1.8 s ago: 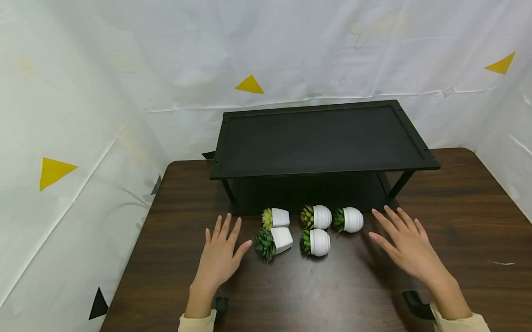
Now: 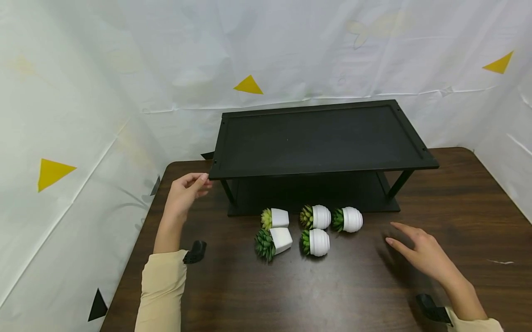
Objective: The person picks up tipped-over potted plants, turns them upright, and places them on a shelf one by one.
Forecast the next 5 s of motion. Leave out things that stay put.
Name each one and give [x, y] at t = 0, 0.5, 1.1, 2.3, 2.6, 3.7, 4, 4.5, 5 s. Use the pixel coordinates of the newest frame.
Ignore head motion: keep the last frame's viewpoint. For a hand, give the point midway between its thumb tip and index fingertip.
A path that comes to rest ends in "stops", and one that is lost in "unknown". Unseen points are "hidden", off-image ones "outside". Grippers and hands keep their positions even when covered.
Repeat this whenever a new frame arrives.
right hand: [385, 228] [384, 225] [372, 217] [352, 208] [349, 210] [349, 213] [351, 214] [353, 214] [355, 216]

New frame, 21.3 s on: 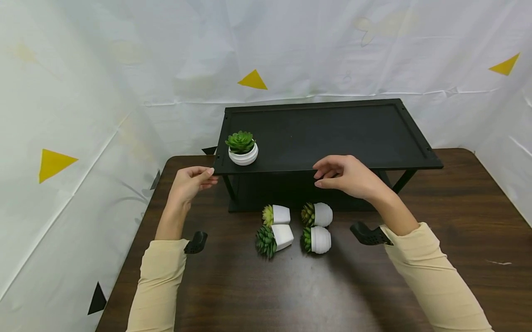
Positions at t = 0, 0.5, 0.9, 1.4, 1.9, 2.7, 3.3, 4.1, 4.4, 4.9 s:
right hand: [314, 177] [325, 179] [333, 182] [339, 193] [340, 206] [329, 225] [323, 231] [320, 233] stops

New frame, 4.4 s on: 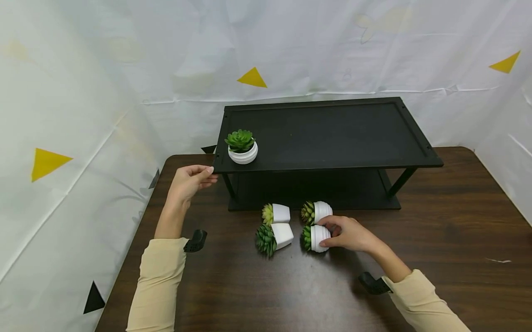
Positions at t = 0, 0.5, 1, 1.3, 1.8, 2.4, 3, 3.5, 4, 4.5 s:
green succulent in round white ribbed pot: [316, 238] [316, 239] [318, 240] [319, 240] [321, 241] [334, 238] [351, 232] [355, 229] [359, 226] [361, 227]
right hand: [319, 232] [318, 231] [320, 234] [321, 235] [323, 238] [336, 237] [353, 232] [357, 228] stops

